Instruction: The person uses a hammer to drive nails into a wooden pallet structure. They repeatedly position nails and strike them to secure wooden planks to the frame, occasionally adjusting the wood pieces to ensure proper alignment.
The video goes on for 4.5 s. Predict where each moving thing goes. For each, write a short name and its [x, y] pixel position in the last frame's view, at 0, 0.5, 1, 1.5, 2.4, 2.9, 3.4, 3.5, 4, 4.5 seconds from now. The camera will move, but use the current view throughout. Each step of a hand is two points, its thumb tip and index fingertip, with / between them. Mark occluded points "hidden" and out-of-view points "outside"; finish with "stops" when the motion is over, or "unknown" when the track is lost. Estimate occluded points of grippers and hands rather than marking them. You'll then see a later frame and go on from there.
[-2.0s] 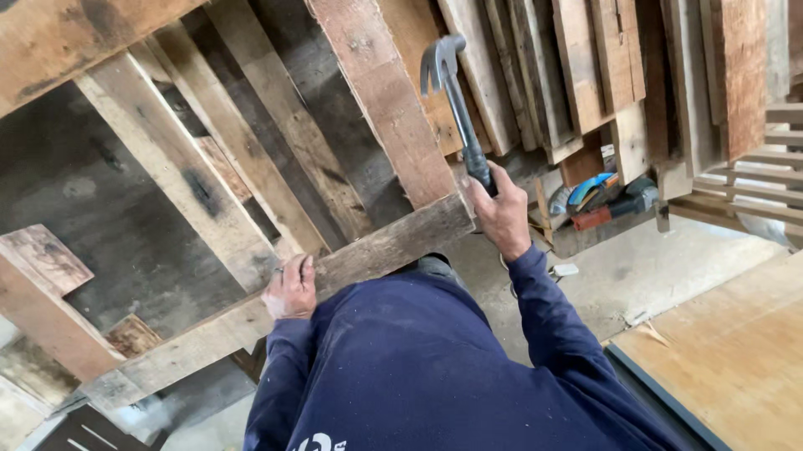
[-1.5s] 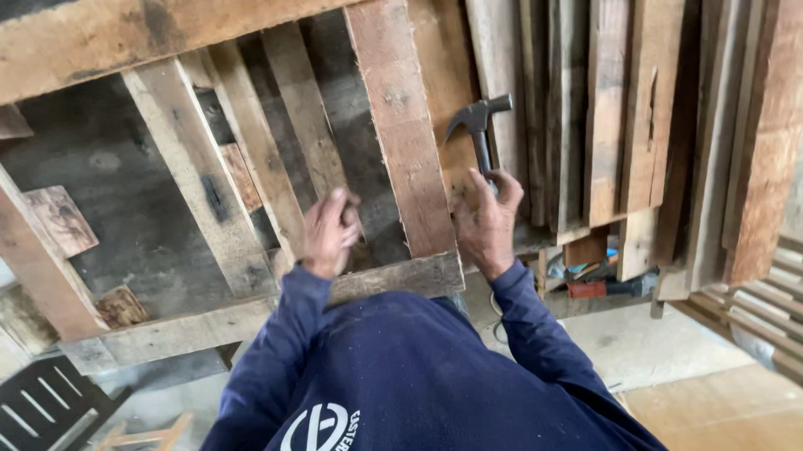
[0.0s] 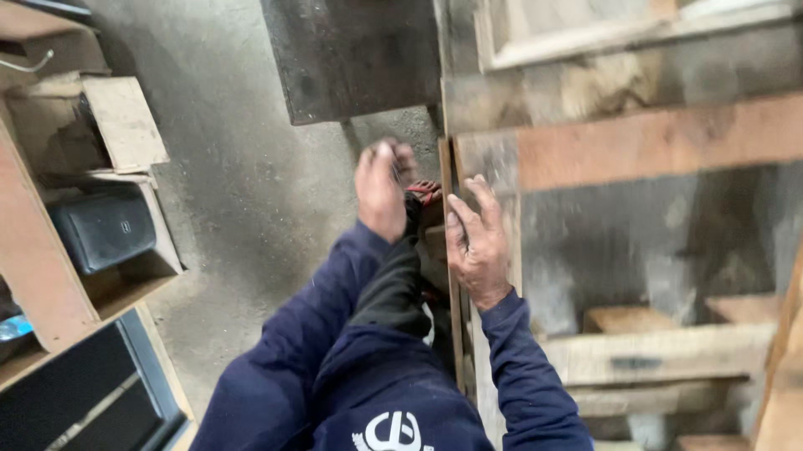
rough reddish-brown plank: outside outside outside outside outside outside outside outside [720, 441] [584, 359]
pale plank with saw marks: hidden hidden hidden hidden hidden hidden hidden hidden [582, 226] [496, 275]
left hand: [385, 149]/[395, 148] outside [500, 79]/[506, 62] [681, 435]/[699, 414] outside outside outside outside outside [579, 186]/[589, 135]
right hand: [449, 216]/[449, 193] [390, 58]/[393, 43] [519, 89]/[540, 49] [642, 416]/[703, 427] outside outside outside outside outside [597, 442]/[619, 443]

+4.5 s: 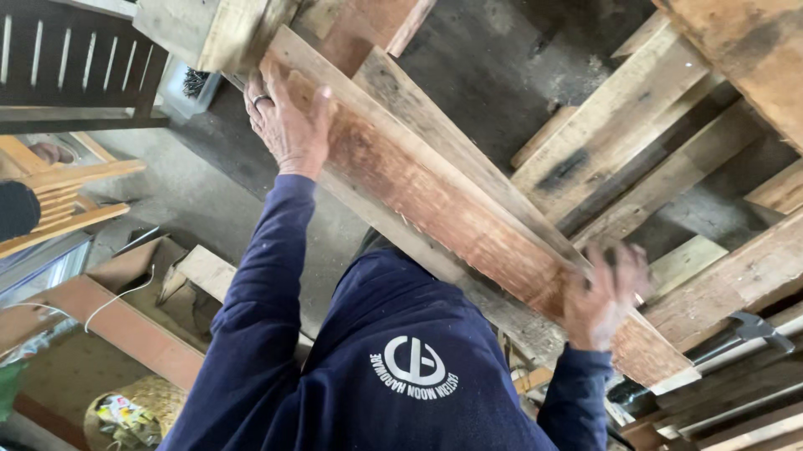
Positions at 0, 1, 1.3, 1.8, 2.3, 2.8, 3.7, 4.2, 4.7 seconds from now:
rough reddish-brown plank: [454, 210] [647, 95] [652, 108] [685, 122] [655, 132] [647, 115] stops
pale plank with saw marks: [464, 185] [400, 222] [400, 222] [400, 222] [400, 222] [438, 213] [509, 144] [525, 143] [513, 171]
weathered grey-beige plank: [458, 148] [474, 212] stops
left hand: [327, 94]/[277, 63] [572, 54]/outside [654, 213]/[746, 186] [692, 208]/[774, 188] [679, 230]/[762, 204] [508, 287]/[567, 264] [569, 205]/[632, 197] [575, 216]/[638, 182] [534, 221]/[600, 164]
right hand: [574, 268]/[593, 256] [769, 261]/outside [779, 263]/outside outside [792, 281]/[788, 276] [640, 367]/[656, 369] [728, 322]/[748, 323] [724, 322]/[731, 320] [742, 326]/[743, 320]

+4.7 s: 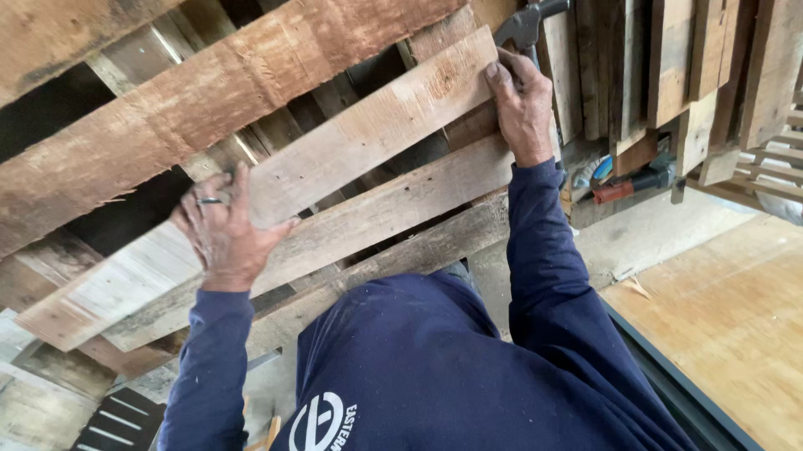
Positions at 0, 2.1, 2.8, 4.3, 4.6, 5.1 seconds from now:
rough reddish-brown plank: [194, 106] [138, 41] [194, 65] [172, 172] stops
pale plank with saw marks: [279, 188] [252, 192] [252, 192] [266, 191] [270, 196] [276, 195]
weathered grey-beige plank: [345, 236] [345, 236] [345, 236] [345, 236] [345, 236] [322, 235]
left hand: [295, 231]/[240, 162] [25, 106]/outside [110, 185]/[36, 130] [254, 247]/[201, 193] [259, 247]/[208, 193] [441, 226]/[440, 168]
right hand: [491, 63]/[495, 47] outside outside [497, 90]/[502, 81] [495, 97]/[502, 88] [553, 134]/[566, 114]

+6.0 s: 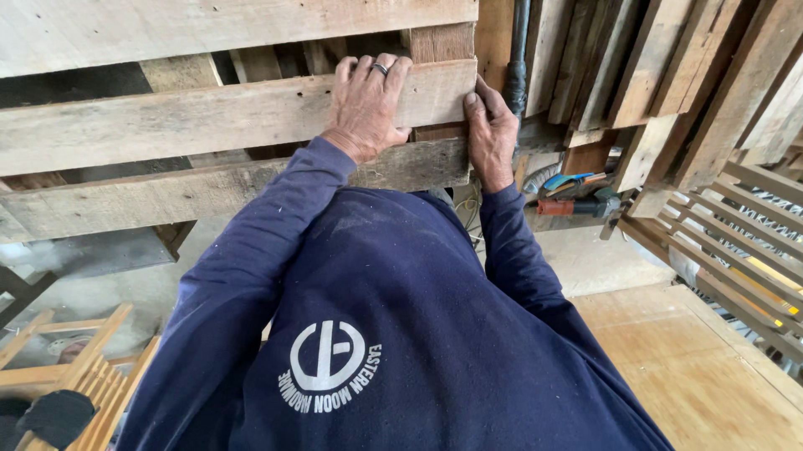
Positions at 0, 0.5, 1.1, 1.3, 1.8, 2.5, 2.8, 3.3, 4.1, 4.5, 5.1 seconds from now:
pale plank with saw marks: [176, 25] [176, 25] [176, 25] [176, 25] [165, 5] [129, 59] [129, 59] [129, 59] hidden hidden hidden
handful of dark nails: hidden hidden hidden hidden hidden hidden hidden hidden [13, 232] [8, 230] outside
left hand: [410, 137]/[404, 59] [411, 140]/[407, 61] [412, 143]/[409, 64] [411, 102]/[405, 29] [393, 48]/outside [393, 72]/[380, 2] [305, 180]/[297, 163] [43, 300]/[18, 300] [10, 238]/[4, 237] [11, 236]/[9, 235] outside
right hand: [470, 96]/[474, 77] [469, 97]/[473, 78] [469, 94]/[476, 72] [480, 46]/[491, 24] [478, 10]/outside [458, 53]/[475, 18] [303, 163]/[288, 153] [29, 303]/[14, 296] [10, 223]/outside [21, 228]/outside [3, 219]/outside

